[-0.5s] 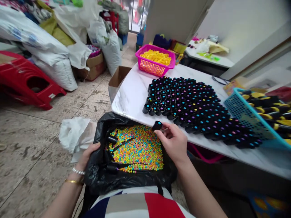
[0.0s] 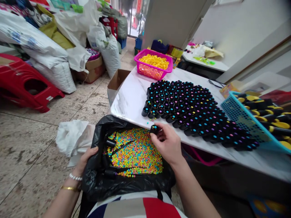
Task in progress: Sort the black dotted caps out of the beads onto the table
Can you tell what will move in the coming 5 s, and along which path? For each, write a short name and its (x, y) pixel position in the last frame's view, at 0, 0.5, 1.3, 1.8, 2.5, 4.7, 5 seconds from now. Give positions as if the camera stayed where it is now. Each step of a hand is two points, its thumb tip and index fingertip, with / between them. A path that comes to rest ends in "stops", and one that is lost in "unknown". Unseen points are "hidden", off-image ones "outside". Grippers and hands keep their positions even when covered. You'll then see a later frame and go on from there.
black dotted cap: (155, 129) (140, 157) (140, 157) (140, 157) (141, 154) (165, 121) (165, 121)
right hand: (155, 134)/(154, 124) (155, 142)/(150, 133) (158, 126)/(156, 118) (157, 146)/(155, 147) (144, 158)/(137, 149) (156, 136)/(153, 133) (116, 150)/(115, 148)

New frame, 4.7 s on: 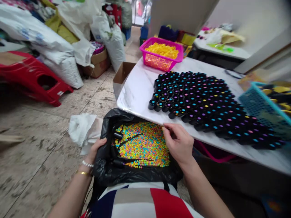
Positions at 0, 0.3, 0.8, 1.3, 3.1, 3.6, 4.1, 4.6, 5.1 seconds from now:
black dotted cap: (118, 135) (118, 135) (140, 157) (139, 165) (178, 119) stops
black dotted cap: hidden hidden hidden hidden hidden hidden (124, 126) (120, 155) (145, 147)
right hand: (162, 129)/(159, 126) (123, 142)/(121, 140) (140, 150)/(138, 146) (145, 160)/(137, 156) (182, 128)/(187, 127) (157, 138)/(153, 136) (123, 129)/(121, 121) (128, 153)/(126, 148) (146, 145)/(145, 137)

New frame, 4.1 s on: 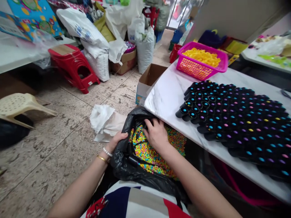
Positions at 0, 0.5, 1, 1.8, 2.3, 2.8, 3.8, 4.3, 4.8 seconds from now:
black dotted cap: (146, 127) (139, 154) (163, 154) (150, 153) (169, 156) (170, 156) (224, 147) (221, 146) (221, 146)
black cap with yellow dot: hidden (137, 136) (137, 136) (137, 136) (137, 136) (137, 136) (137, 136) (137, 136) (148, 143)
right hand: (144, 130)/(144, 121) (148, 155)/(146, 149) (165, 153)/(164, 144) (152, 156)/(149, 150) (170, 161)/(169, 150) (177, 162)/(170, 153) (232, 156)/(231, 160) (152, 153)/(149, 151) (147, 149)/(145, 137)

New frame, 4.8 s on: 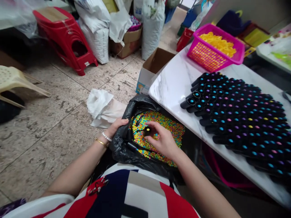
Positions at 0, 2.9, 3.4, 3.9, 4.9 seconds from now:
black cap with yellow dot: (148, 131) (231, 153) (234, 155) (233, 145) (233, 145)
left hand: (130, 121)/(131, 122) (128, 120)/(125, 125) (126, 120)/(125, 121) unknown
right hand: (146, 136)/(146, 125) (231, 157)/(240, 154) (229, 148)/(230, 152) (190, 152)/(190, 152) (139, 152)/(132, 148)

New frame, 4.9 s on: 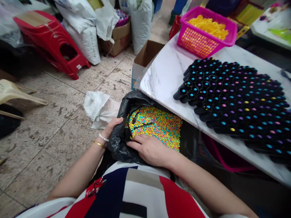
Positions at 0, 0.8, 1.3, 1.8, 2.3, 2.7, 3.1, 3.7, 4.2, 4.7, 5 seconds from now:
black cap with purple dot: (130, 144) (158, 137) (162, 138) (162, 139) (158, 141) (147, 123) (140, 113) (140, 114) (142, 118) stops
black dotted cap: (127, 132) (127, 132) (127, 132) (127, 132) hidden hidden hidden (133, 137) (159, 130) (155, 131) (155, 134)
right hand: (137, 148)/(129, 145) (159, 143)/(154, 139) (165, 141)/(159, 135) (164, 144)/(162, 136) (156, 146)/(155, 136) (153, 135)/(153, 125) (140, 128)/(140, 128) (131, 140)/(129, 132) (158, 132)/(159, 126) (156, 136)/(150, 130) (156, 139)/(153, 131)

